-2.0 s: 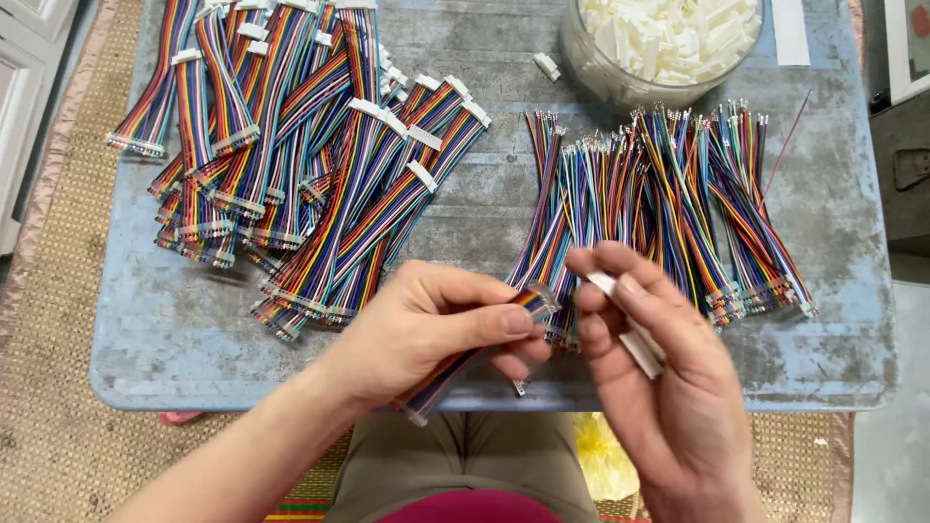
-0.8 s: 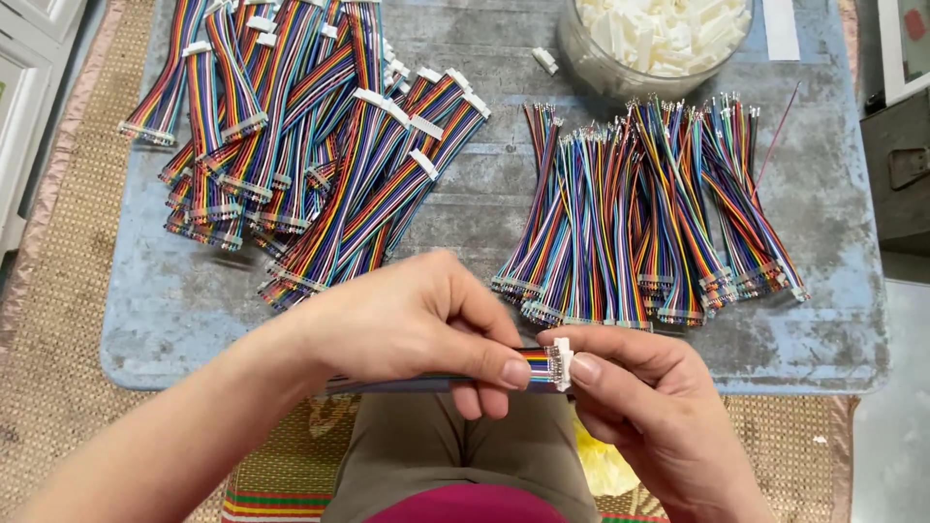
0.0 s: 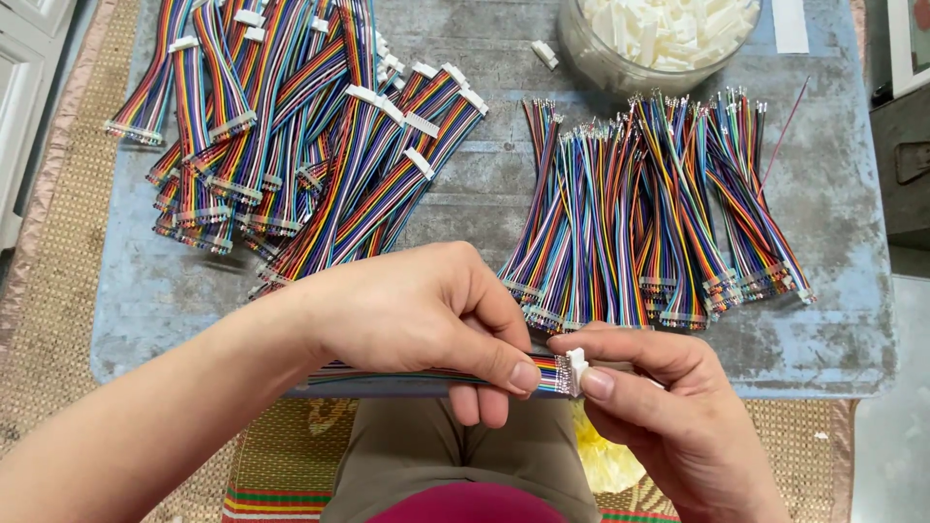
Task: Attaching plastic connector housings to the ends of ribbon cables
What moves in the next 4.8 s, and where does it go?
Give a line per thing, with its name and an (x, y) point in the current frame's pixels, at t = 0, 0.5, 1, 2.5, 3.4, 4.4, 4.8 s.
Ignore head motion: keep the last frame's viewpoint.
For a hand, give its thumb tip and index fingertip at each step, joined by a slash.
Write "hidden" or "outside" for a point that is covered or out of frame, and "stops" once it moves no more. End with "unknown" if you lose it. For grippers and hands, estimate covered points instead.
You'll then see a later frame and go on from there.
rainbow ribbon cable: (433, 378) (432, 379) (427, 368) (428, 376) (444, 369) (451, 347) (453, 356)
white connector housing: (577, 372) (570, 369) (568, 360) (567, 359) (576, 349) (573, 350) (579, 360)
left hand: (536, 386)/(516, 403) (534, 385)/(516, 403) (533, 370)/(503, 388) (536, 372)/(507, 391) (544, 367)/(522, 393) (536, 323)/(530, 333) (536, 330)/(518, 339)
right hand: (584, 383)/(561, 343) (584, 374)/(552, 347) (573, 369)/(560, 342) (568, 372)/(560, 348) (577, 359)/(577, 344) (577, 358)/(570, 339) (583, 370)/(572, 351)

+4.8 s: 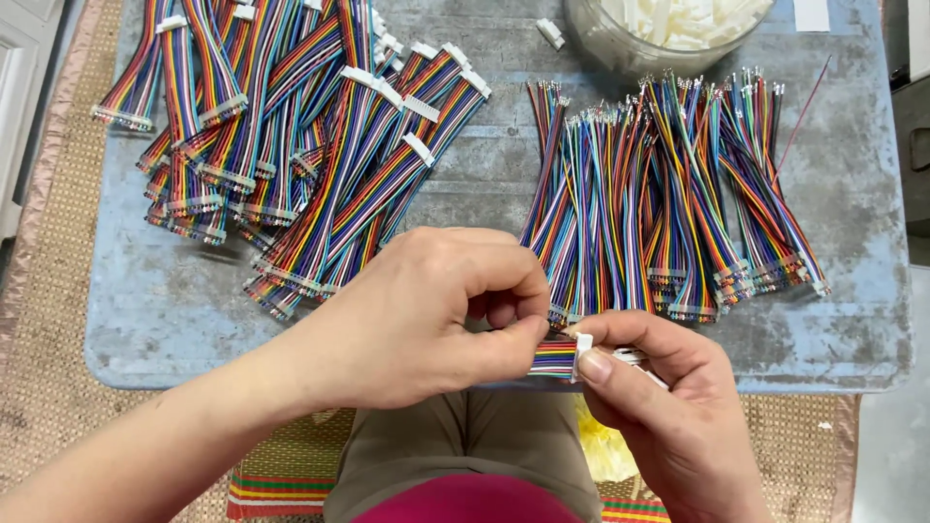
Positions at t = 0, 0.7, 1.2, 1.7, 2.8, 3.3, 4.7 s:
rainbow ribbon cable: (453, 349) (350, 223) stops
white connector housing: (583, 353) (418, 153) stops
rainbow ribbon cable: hidden (626, 232) (665, 248) (673, 259) (567, 347) (595, 321) (513, 232)
left hand: (539, 324)/(520, 333) (418, 183)/(417, 101) (634, 367)/(627, 360) (639, 354)/(680, 336) (560, 217)/(595, 208) (619, 401)/(636, 391) (606, 176)/(601, 210)
right hand: (586, 363)/(575, 344) (602, 345)/(635, 302) (697, 316)/(681, 332) (633, 362)/(617, 371) (575, 442)/(571, 453) (574, 428)/(560, 436) (657, 99)/(582, 140)

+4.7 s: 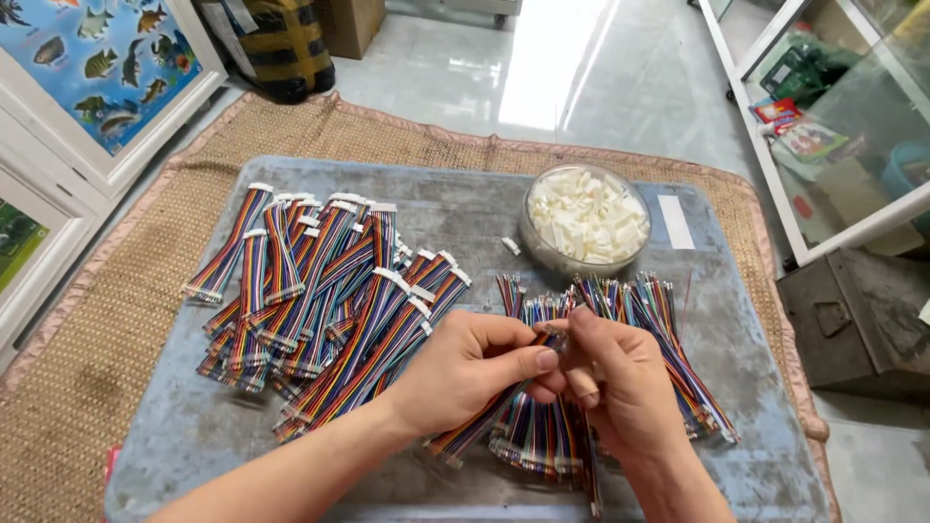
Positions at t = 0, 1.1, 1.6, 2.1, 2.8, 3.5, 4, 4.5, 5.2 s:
rainbow ribbon cable: (497, 395) (472, 368) (465, 376) (465, 360) (454, 358) (455, 372) (454, 370) (429, 376) (424, 375)
left hand: (556, 360)/(556, 381) (521, 329)/(527, 343) (519, 335)/(521, 348) (515, 337)/(523, 340) (504, 334)/(513, 334) (505, 359)/(516, 362) (503, 352)/(515, 356) (489, 363)/(497, 368) (482, 365)/(488, 374)
right hand: (584, 311)/(542, 331) (540, 306)/(521, 311) (524, 311)/(504, 317) (539, 323)/(518, 305) (526, 322)/(508, 301) (520, 351)/(511, 329) (523, 346)/(504, 314) (522, 349)/(506, 321) (518, 352)/(502, 326)

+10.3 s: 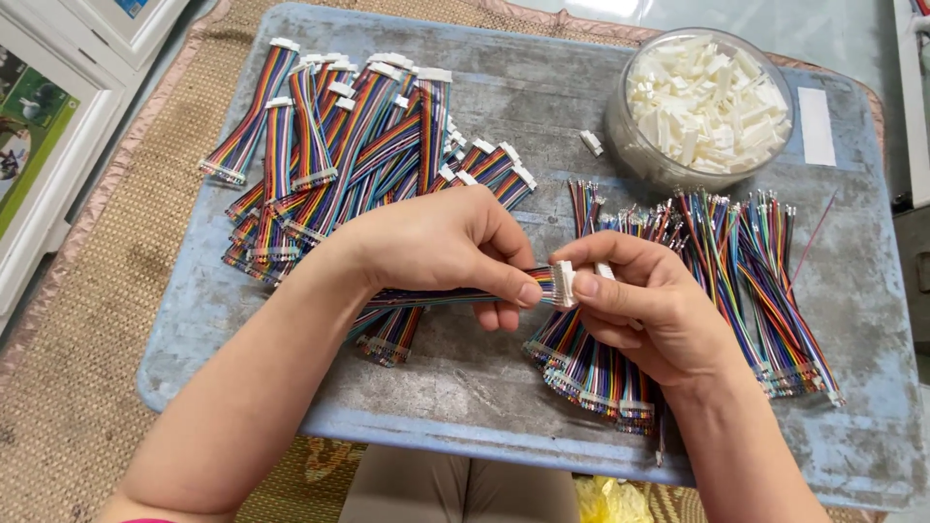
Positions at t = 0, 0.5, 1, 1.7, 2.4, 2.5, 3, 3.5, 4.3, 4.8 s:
rainbow ribbon cable: (459, 295) (462, 293) (461, 287) (461, 287) (457, 276) (453, 276) (456, 296) (430, 294) stops
white connector housing: (565, 283) (562, 277) (561, 273) (561, 272) (574, 254) (573, 253) (560, 283) (537, 249) stops
few white connector housings: (604, 272) (610, 272) (604, 270) (611, 274) (621, 264) (619, 263) (602, 295) hidden hidden hidden
left hand: (529, 300)/(539, 306) (531, 295)/(537, 305) (531, 284)/(537, 302) (527, 265)/(529, 292) (547, 255)/(535, 275) (546, 257)/(533, 278) (529, 274)/(538, 291) (526, 409)/(522, 351) (488, 464)/(486, 419) (515, 443)/(512, 410)
right hand: (575, 285)/(560, 263) (565, 282)/(560, 262) (565, 277)/(561, 260) (559, 268)/(563, 249) (574, 256)/(576, 236) (573, 255)/(574, 238) (565, 291)/(561, 270) (716, 277)/(686, 274) (731, 448)/(728, 407) (743, 350)/(735, 314)

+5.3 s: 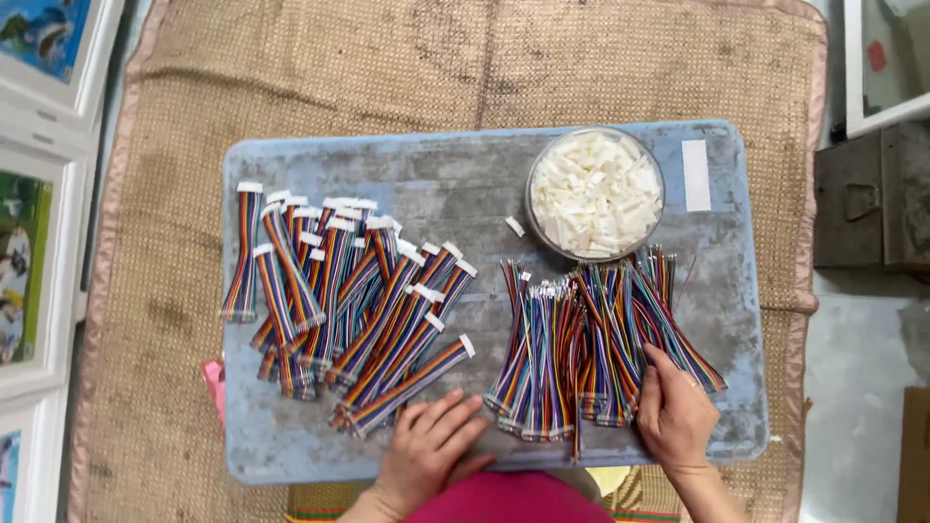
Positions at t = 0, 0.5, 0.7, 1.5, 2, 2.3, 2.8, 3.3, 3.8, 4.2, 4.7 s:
handful of white connector housings: hidden hidden hidden hidden hidden (695, 196) hidden hidden hidden hidden (611, 440)
rainbow ribbon cable: hidden hidden hidden hidden hidden (589, 351) (589, 351) (593, 351) (575, 341) (559, 336) (537, 343)
left hand: (492, 454)/(484, 421) (495, 429)/(488, 387) (494, 429)/(487, 391) (506, 419)/(496, 383) (583, 433)/(587, 389) (577, 381)/(577, 380) (582, 427)/(564, 395) (560, 377)/(579, 369) (586, 430)/(609, 406) (584, 411)/(599, 425) (565, 365)/(579, 363)
right hand: (654, 370)/(650, 347) (677, 381)/(674, 359) (699, 380)/(698, 361) (614, 180)/(632, 192) (688, 107)/(668, 136) (729, 182)/(717, 163) (629, 370)/(626, 377) (608, 425)/(603, 427) (580, 428)/(610, 470) (578, 435)/(610, 478) (562, 428)/(561, 453)

